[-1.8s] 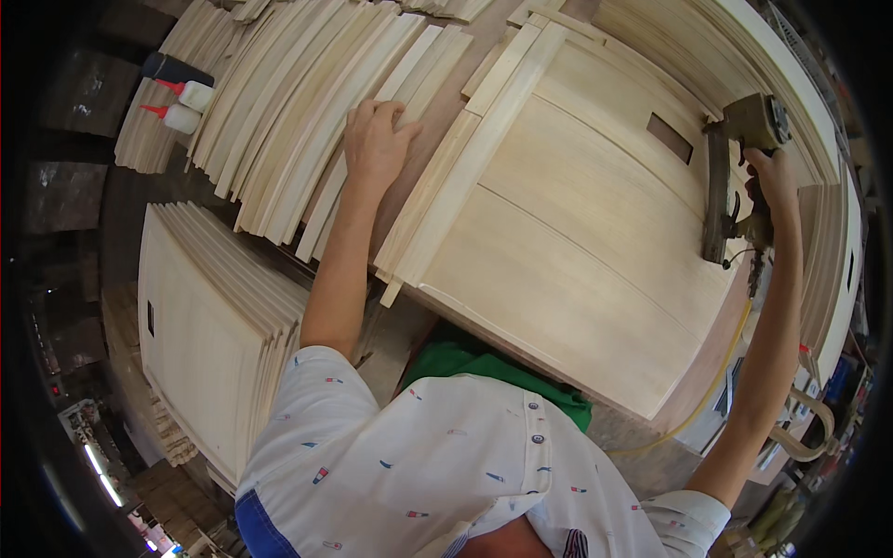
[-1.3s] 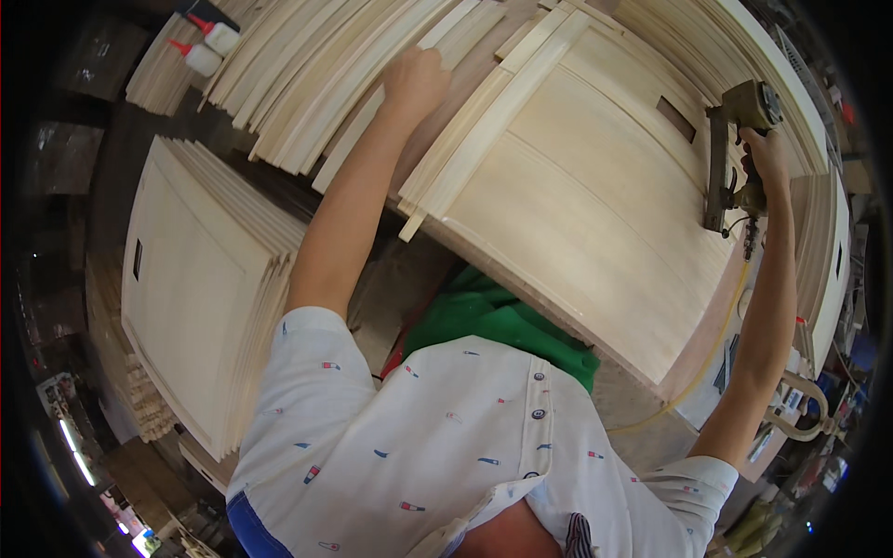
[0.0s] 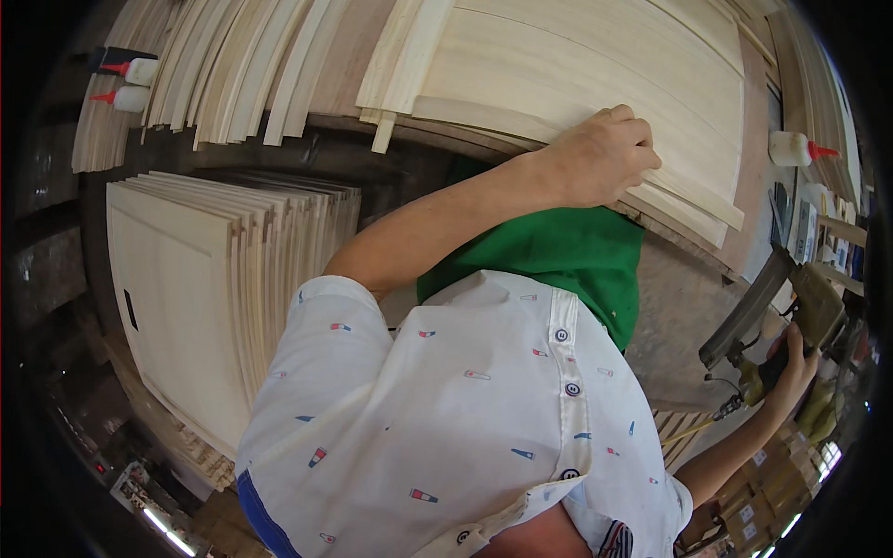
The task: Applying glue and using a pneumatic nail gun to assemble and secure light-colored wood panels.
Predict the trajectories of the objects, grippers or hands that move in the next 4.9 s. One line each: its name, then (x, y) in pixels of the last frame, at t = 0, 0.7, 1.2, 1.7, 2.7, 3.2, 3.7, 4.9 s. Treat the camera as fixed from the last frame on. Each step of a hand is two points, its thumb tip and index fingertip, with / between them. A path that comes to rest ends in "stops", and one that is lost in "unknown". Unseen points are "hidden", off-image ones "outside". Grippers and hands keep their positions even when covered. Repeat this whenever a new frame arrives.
olive-green pneumatic nail gun: (784, 318) (759, 310) (744, 305) (738, 294) (723, 256) (720, 229) (684, 158) (590, 128)
thin light wood strip: (586, 142) (552, 151) (547, 151) (541, 149) (524, 140) (564, 140) stops
left hand: (633, 183)/(652, 169) (663, 197)/(680, 183) (657, 205)/(676, 196) (654, 204)/(675, 200) (642, 191)/(656, 184) (387, 122)/(394, 89) (413, 114)/(415, 89) (441, 115)/(445, 88)
right hand: (796, 325)/(792, 331) (763, 313)/(762, 315) (746, 304)/(747, 310) (741, 291)/(743, 297) (735, 267)/(739, 270) (724, 232)/(727, 233) (678, 178)/(692, 175) (584, 121)/(600, 108)

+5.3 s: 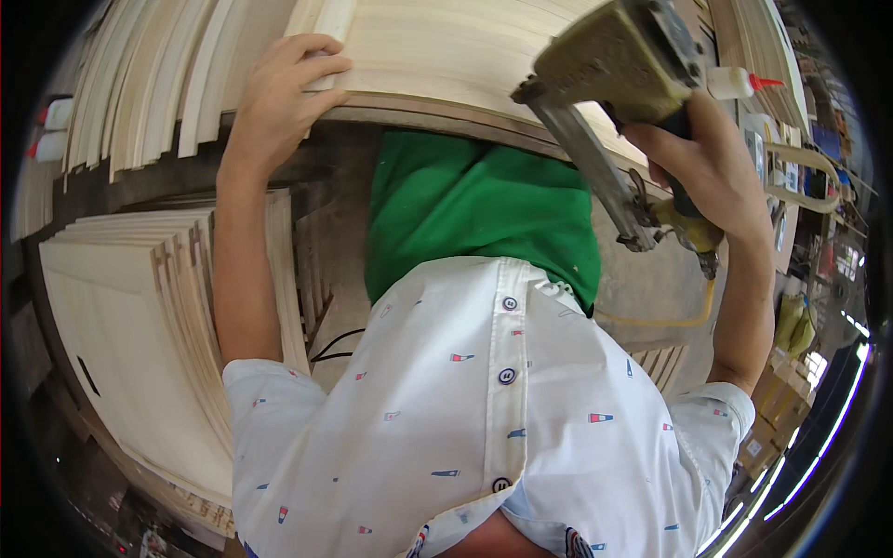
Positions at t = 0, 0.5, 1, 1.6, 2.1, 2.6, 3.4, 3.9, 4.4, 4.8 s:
olive-green pneumatic nail gun: (635, 119) (751, 192) (720, 169) (710, 179) (724, 176) (727, 163) stops
left hand: (337, 91)/(337, 68) (318, 92)/(329, 62) (286, 88)/(295, 75) outside outside unknown
right hand: (634, 130)/(645, 124) (745, 189)/(744, 187) (743, 167)/(735, 172) (725, 172)/(719, 181) (750, 181)/(752, 179) (463, 246)/(424, 230) (381, 8)/(361, 51) (397, 8)/(375, 29) (406, 24)/(381, 38) (418, 63)/(394, 64)

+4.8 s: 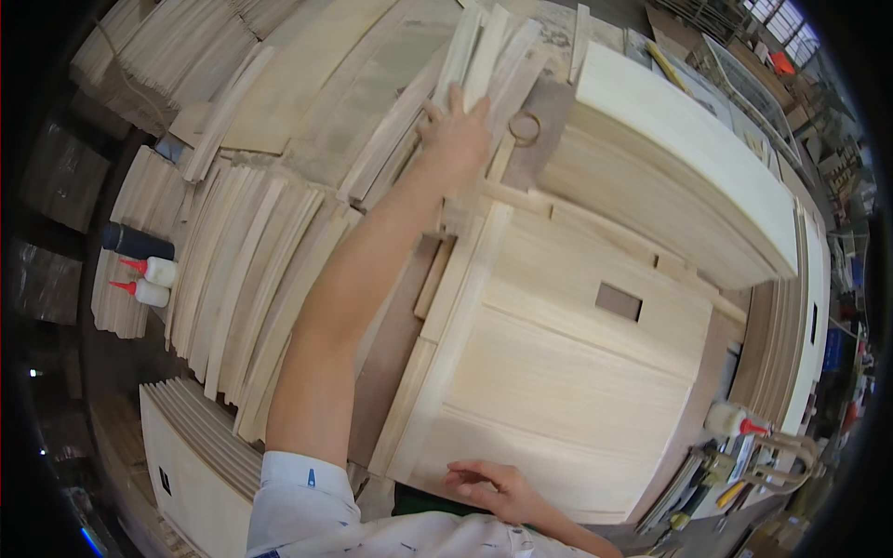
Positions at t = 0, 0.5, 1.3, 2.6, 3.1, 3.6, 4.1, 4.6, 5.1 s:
thin light wood strip: hidden hidden (392, 77) (478, 90) (463, 185) (473, 253) (413, 367) (543, 396) (701, 452)
bunch of light wood strips: (460, 98) (458, 117) (448, 114) (470, 134) (480, 158) stops
left hand: (488, 142)/(483, 97) (469, 153)/(469, 107) (416, 103)/(397, 98) (420, 134)/(408, 105) (428, 242)/(415, 209) (405, 301)/(417, 260) (365, 441)/(361, 403) (405, 489)/(410, 464) (581, 527)/(598, 497)
right hand: (461, 488)/(450, 466) (471, 537)/(462, 517) (467, 544)/(455, 522) (476, 538)/(472, 515) (476, 554)/(470, 532) outside/(475, 550) outside/(494, 539) (590, 506)/(586, 481) (642, 483)/(659, 466)

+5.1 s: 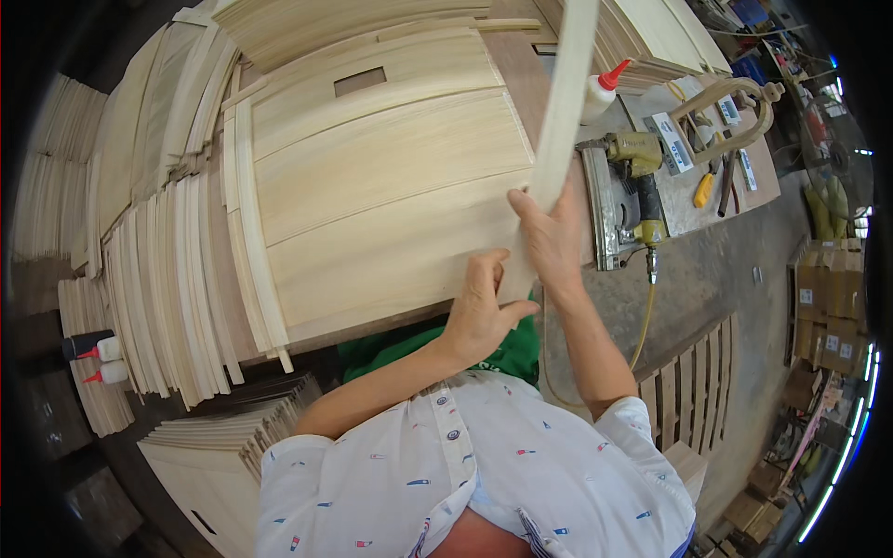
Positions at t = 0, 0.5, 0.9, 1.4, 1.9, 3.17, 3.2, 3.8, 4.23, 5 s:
olive-green pneumatic nail gun: (631, 179) (631, 179) (631, 179) (631, 179) (631, 179) (530, 30) (528, 29) (536, 39) (638, 211) (632, 269)
thin light wood strip: (561, 126) (540, 143) (534, 136) (524, 140) (519, 168) (532, 147) (531, 146) (528, 150) (512, 158) (532, 175)
left hand: (522, 303)/(500, 253) (526, 162)/(522, 133) (526, 104)/(523, 81) (512, 105)/(518, 84) (508, 100)/(510, 81) (516, 106)/(519, 88) (516, 105)/(519, 88) (516, 106)/(520, 89) (504, 98)/(511, 85) (537, 259)/(552, 237)
right hand: (513, 193)/(530, 173) (546, 187)/(565, 160) (535, 169)/(557, 147) (524, 169)/(542, 151) (563, 157)/(580, 153) (519, 13)/(532, 23) (517, 12)/(530, 21) (529, 22)/(540, 29) (637, 206)/(646, 215) (642, 249)/(633, 226)

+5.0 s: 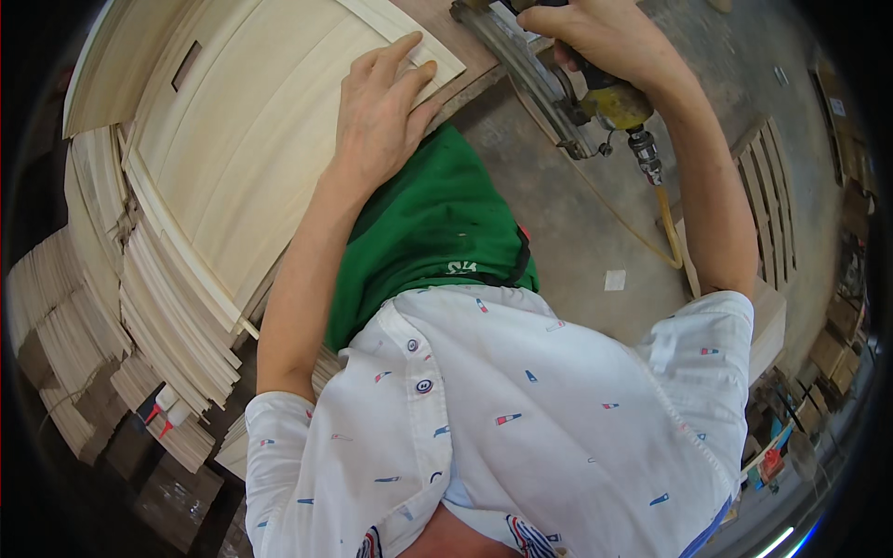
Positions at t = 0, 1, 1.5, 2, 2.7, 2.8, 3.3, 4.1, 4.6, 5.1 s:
olive-green pneumatic nail gun: (558, 49) (536, 69) (554, 41) outside outside outside outside outside outside (504, 3)
thin light wood strip: (384, 17) (410, 12) outside stops
left hand: (428, 99)/(428, 64) (447, 103)/(446, 74) (451, 118)/(449, 78) (449, 119)/(443, 73) (443, 108)/(440, 77) (444, 108)/(440, 76) (446, 114)/(442, 72) (446, 113)/(443, 69) (446, 111)/(445, 70) (435, 118)/(417, 81)
right hand: (532, 7)/outside (537, 94)/(562, 73) (542, 49)/(565, 49) outside outside outside outside outside outside (475, 14)/(510, 8)

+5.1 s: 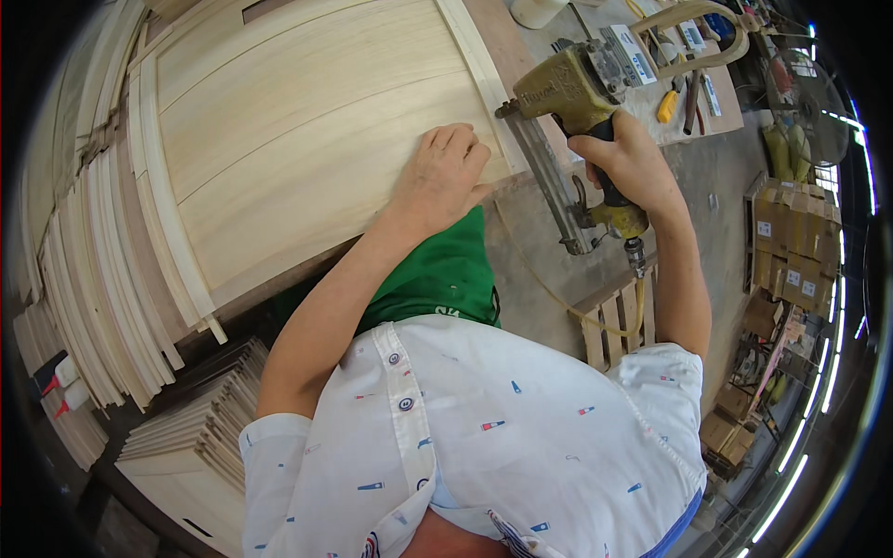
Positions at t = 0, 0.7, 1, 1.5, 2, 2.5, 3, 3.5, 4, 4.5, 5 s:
olive-green pneumatic nail gun: (575, 128) (589, 83) stops
light wood panel with rectangular cutout: (310, 109) (310, 109) (310, 109) (293, 98) (293, 96) (147, 280) (230, 534) (210, 505) (109, 472) stops
thin light wood strip: (346, 230) (346, 230) (346, 230) (344, 235) (346, 225) (281, 387) (280, 477) hidden hidden hidden hidden
thin light wood strip: (472, 49) (472, 49) (472, 49) (472, 21) (481, 26) outside (149, 450) hidden hidden hidden hidden
left hand: (483, 190)/(486, 155) (311, 263)/(297, 240) (321, 259)/(304, 237) (315, 261)/(290, 237) (193, 241)/(170, 233) (182, 447)/(157, 453) outside outside (281, 218)/(278, 202) (305, 185)/(302, 173) (312, 172)/(310, 161)
right hand: (575, 141)/(590, 144) (600, 74)/(597, 80) (602, 81)/(607, 71) (513, 111)/(513, 95) (511, 111)/(510, 101) (392, 80)/(386, 60) (169, 454)/(160, 434) (201, 449)/(195, 433) outside outside unknown

